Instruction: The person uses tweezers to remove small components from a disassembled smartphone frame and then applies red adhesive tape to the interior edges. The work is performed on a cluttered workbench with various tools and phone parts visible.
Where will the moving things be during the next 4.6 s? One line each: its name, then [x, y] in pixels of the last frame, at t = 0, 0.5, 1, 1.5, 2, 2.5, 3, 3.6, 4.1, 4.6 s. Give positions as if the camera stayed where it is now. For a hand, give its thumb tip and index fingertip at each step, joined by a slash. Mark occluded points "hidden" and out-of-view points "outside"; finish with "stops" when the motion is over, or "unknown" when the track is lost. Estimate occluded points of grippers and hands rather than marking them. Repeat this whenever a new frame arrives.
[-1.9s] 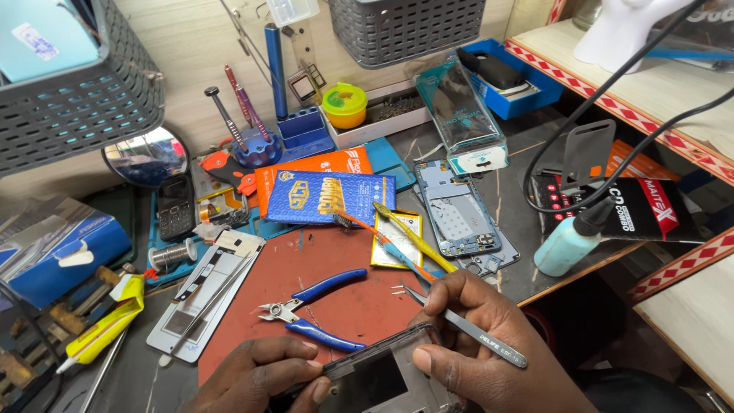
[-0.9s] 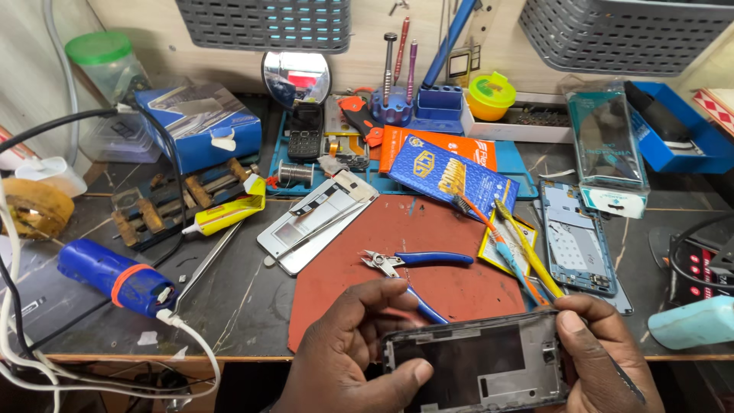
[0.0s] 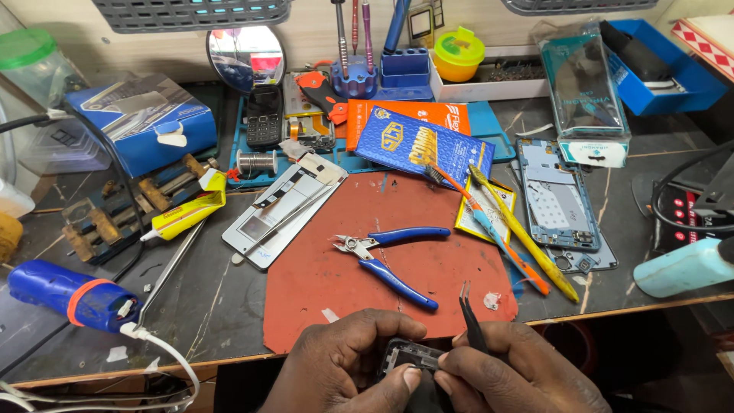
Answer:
dark smartphone frame with grey interior: [417, 381] [418, 376] [424, 381] [429, 383] [435, 388] [435, 389] [455, 389] [423, 365] [422, 364] [436, 363]
black curved-tip tweezers: [474, 328] [487, 330] [485, 333] [490, 338] [486, 346] [486, 343] [602, 364] [597, 344] [598, 344] [570, 350]
left hand: [407, 375]/[419, 336] [411, 362]/[420, 334] [418, 366]/[422, 339] [424, 373]/[427, 340] [427, 360]/[427, 351] [419, 361]/[419, 356] [388, 346]/[390, 336] [320, 328]/[321, 319] [315, 326]/[319, 318] [342, 328]/[348, 313]
right hand: [437, 373]/[446, 355] [444, 361]/[457, 342] [449, 373]/[458, 349] [455, 379]/[459, 355] [457, 393]/[459, 368] [451, 392]/[455, 362] [539, 385]/[537, 345] [548, 366]/[545, 337] [552, 348]/[549, 340] [520, 356]/[526, 335]

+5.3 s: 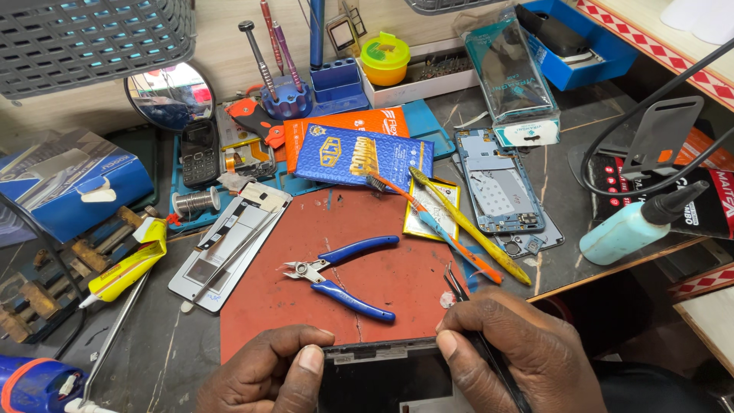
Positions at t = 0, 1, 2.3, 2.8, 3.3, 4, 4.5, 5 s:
dark smartphone frame with grey interior: [383, 379] [406, 386] [434, 368] [432, 370] [422, 354] [426, 384] [433, 393] outside
black curved-tip tweezers: [486, 344] [489, 352] [536, 303] [516, 313] [516, 310] [510, 327] [513, 321] [565, 392]
left hand: [315, 349]/[318, 336] [384, 387]/[362, 342] [376, 347]/[374, 349] [385, 352]/[383, 353] [356, 342]/[363, 346] [384, 324]/[386, 337] [359, 341]/[389, 335] outside/[380, 402]
right hand: [445, 336]/[449, 339] [447, 353]/[457, 347] [517, 316]/[489, 296] [475, 322]/[482, 303] [478, 342]/[476, 303] [487, 340]/[465, 321] [484, 364]/[471, 314] [585, 399]/[546, 346]

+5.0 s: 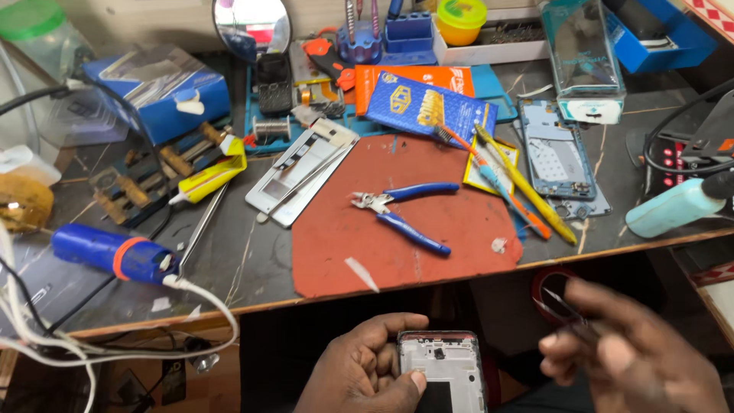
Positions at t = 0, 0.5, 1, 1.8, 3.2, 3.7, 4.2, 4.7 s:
dark smartphone frame with grey interior: [443, 379] [433, 393] [428, 397] stops
black curved-tip tweezers: [591, 333] outside [470, 407] [470, 403] [473, 400] [461, 408] [468, 398] [470, 399]
left hand: [414, 376]/[423, 322] [406, 384]/[416, 337] [410, 392]/[424, 343] stops
right hand: [611, 338]/[578, 295] [517, 401]/[518, 371] [438, 400]/[441, 371] [435, 390]/[440, 367] [440, 387]/[440, 364] [414, 397]/[418, 368] [433, 391]/[435, 363] [434, 386]/[436, 361]

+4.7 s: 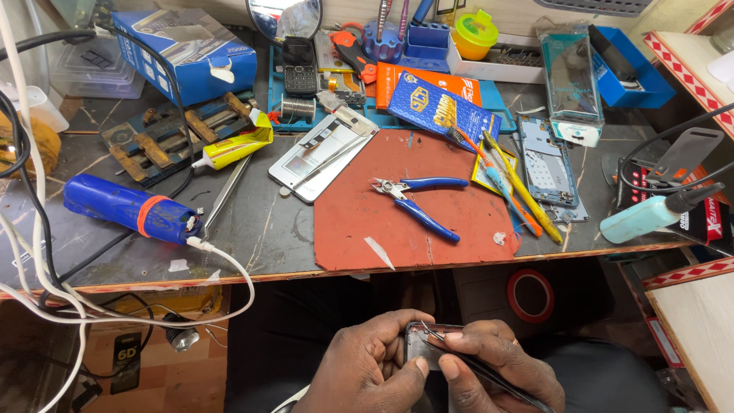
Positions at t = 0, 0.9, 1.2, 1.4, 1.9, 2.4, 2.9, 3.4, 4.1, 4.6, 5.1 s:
black curved-tip tweezers: [484, 371] [474, 373] [469, 379] [465, 383] [475, 373] [472, 372] [473, 369] [477, 369] [477, 370] [477, 371] [482, 373]
right hand: [451, 359]/[453, 337] [437, 365]/[451, 347] [435, 368]/[440, 351] [429, 372]/[436, 354] [441, 367]/[456, 340] [443, 367]/[452, 340] [443, 364]/[453, 337] [447, 361]/[459, 336] [445, 363]/[455, 339] [447, 361]/[458, 338] [449, 367]/[462, 338]

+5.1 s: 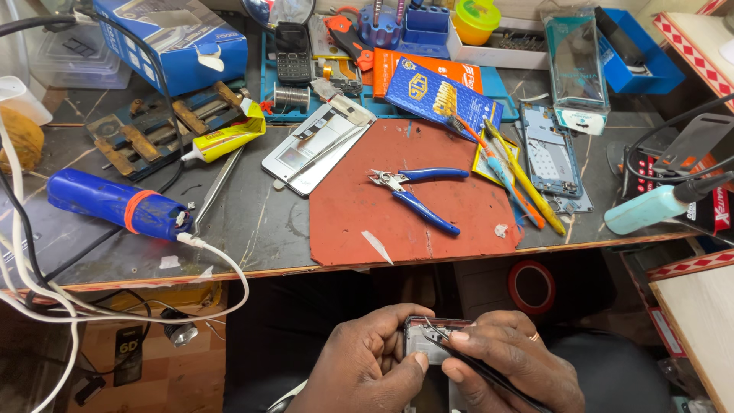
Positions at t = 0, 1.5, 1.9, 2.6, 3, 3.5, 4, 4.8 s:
dark smartphone frame with grey interior: [436, 369] [442, 383] stops
black curved-tip tweezers: [484, 368] [502, 368] [501, 369] [500, 368] [500, 366] [505, 364] [494, 372] [493, 371]
right hand: [450, 363]/[463, 332] [459, 363]/[467, 332] [458, 363]/[467, 332] [458, 362]/[467, 334] [459, 363]/[466, 334] [461, 350]/[475, 324] [448, 358]/[463, 330] [445, 357]/[459, 329]

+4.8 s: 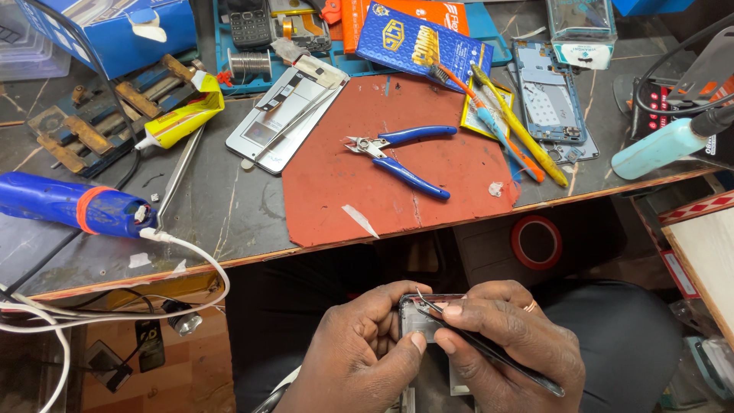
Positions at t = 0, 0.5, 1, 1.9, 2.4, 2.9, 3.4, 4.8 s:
dark smartphone frame with grey interior: [435, 360] [435, 360] [433, 360] [422, 317] [439, 328] [441, 350] stops
black curved-tip tweezers: [489, 348] [490, 346] [491, 346] [486, 319] [519, 348] [507, 363] stops
left hand: [420, 342]/[427, 298] [421, 342]/[428, 300] [420, 340]/[426, 300] [411, 322]/[411, 285] [424, 332]/[437, 290] [431, 343]/[445, 301] [427, 344]/[432, 307] [427, 346]/[433, 309]
right hand: [436, 336]/[450, 306] [442, 342]/[453, 307] [442, 337]/[453, 306] [466, 326]/[478, 295] [485, 347]/[507, 325] [467, 353]/[477, 335] [466, 349]/[477, 329] [464, 348]/[469, 330]

